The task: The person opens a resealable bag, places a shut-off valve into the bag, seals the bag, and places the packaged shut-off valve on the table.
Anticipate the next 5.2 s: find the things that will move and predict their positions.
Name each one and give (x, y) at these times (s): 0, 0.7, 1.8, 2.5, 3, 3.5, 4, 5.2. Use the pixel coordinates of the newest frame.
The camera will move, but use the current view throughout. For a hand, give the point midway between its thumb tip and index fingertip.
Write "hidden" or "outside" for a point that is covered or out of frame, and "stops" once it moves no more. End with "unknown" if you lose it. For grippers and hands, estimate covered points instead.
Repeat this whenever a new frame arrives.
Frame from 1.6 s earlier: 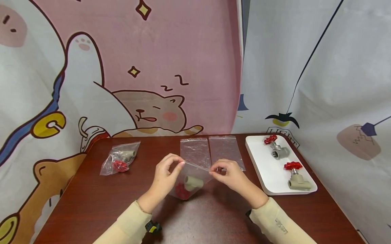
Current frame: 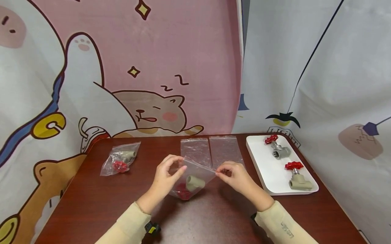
clear zip bag containing a red-handled valve: (191, 180) (189, 181) (169, 169) (166, 157) (166, 156) (167, 156) (169, 156) (162, 153)
left hand: (190, 164) (189, 171) (168, 156) (168, 143) (170, 140) (171, 143) (169, 159) (159, 157)
right hand: (221, 174) (236, 168) (317, 174) unknown

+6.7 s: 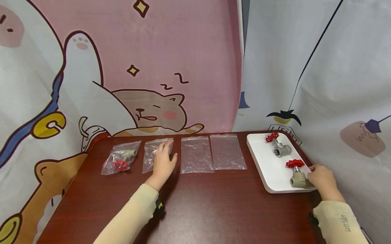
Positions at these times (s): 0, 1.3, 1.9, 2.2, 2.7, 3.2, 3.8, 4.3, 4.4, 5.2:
clear resealable plastic bag: (197, 155) (197, 160) (195, 159) (193, 158) (191, 154) (195, 159) (186, 167) (184, 170) (183, 170) (179, 169)
left hand: (178, 147) (186, 159) (188, 156) (187, 153) (187, 151) (191, 155) (189, 152) (184, 151) (184, 151) (181, 153)
right hand: (318, 174) (318, 174) (317, 174) (318, 174) (318, 174) (317, 174) (317, 174) (317, 174) (318, 174) (278, 153)

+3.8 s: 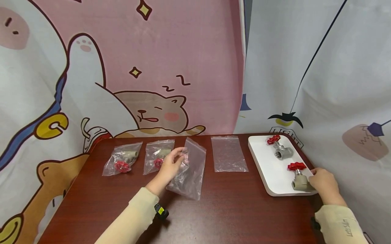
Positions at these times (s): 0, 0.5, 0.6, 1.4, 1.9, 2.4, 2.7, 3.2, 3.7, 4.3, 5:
clear resealable plastic bag: (188, 169) (185, 171) (184, 171) (180, 171) (183, 173) (183, 176) (183, 178) (183, 180) (181, 178) (184, 181) (186, 176)
left hand: (190, 154) (185, 153) (185, 153) (183, 155) (185, 157) (185, 159) (184, 155) (193, 166) (195, 167) (195, 171) (187, 155)
right hand: (319, 177) (320, 177) (320, 176) (279, 156) (224, 160) (207, 168) (207, 169) (208, 171) (203, 173) (202, 171) (210, 166)

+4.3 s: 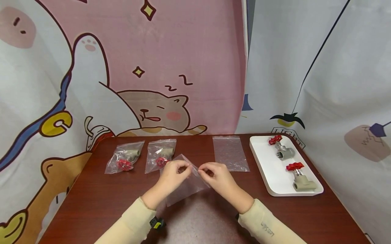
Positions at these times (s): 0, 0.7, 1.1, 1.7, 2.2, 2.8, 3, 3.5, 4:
clear resealable plastic bag: (185, 180) (188, 174) (186, 178) (186, 179) (186, 178) (187, 172) (189, 171) stops
left hand: (196, 169) (189, 154) (191, 155) (192, 156) (197, 158) (195, 158) (192, 156) stops
right hand: (204, 170) (211, 165) (209, 167) (209, 163) (201, 168) (200, 170) (210, 164) (253, 153) (290, 158)

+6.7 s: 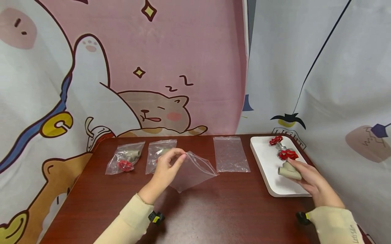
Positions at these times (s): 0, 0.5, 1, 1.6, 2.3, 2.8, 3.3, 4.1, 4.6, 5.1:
beige shut-off valve with red handwheel: (290, 166) (271, 162) (257, 161) (244, 161) (228, 153) (216, 149) (211, 153) (210, 164) (208, 166) (204, 168)
left hand: (190, 156) (189, 155) (189, 155) (190, 156) (190, 153) (190, 151) (194, 153) (194, 154) (198, 158) (200, 158)
right hand: (292, 161) (274, 159) (259, 160) (248, 160) (233, 154) (221, 152) (215, 156) (214, 166) (212, 165) (207, 168)

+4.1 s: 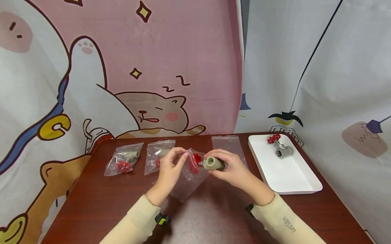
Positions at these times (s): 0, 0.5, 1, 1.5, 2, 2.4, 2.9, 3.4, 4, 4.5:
beige shut-off valve with red handwheel: (206, 163) (204, 166) (200, 167) (198, 168) (196, 173) (198, 176) (193, 179) (191, 182) (193, 183) (194, 183)
right hand: (211, 165) (210, 165) (205, 167) (201, 167) (199, 171) (201, 171) (209, 173) (209, 173) (205, 167) (200, 162)

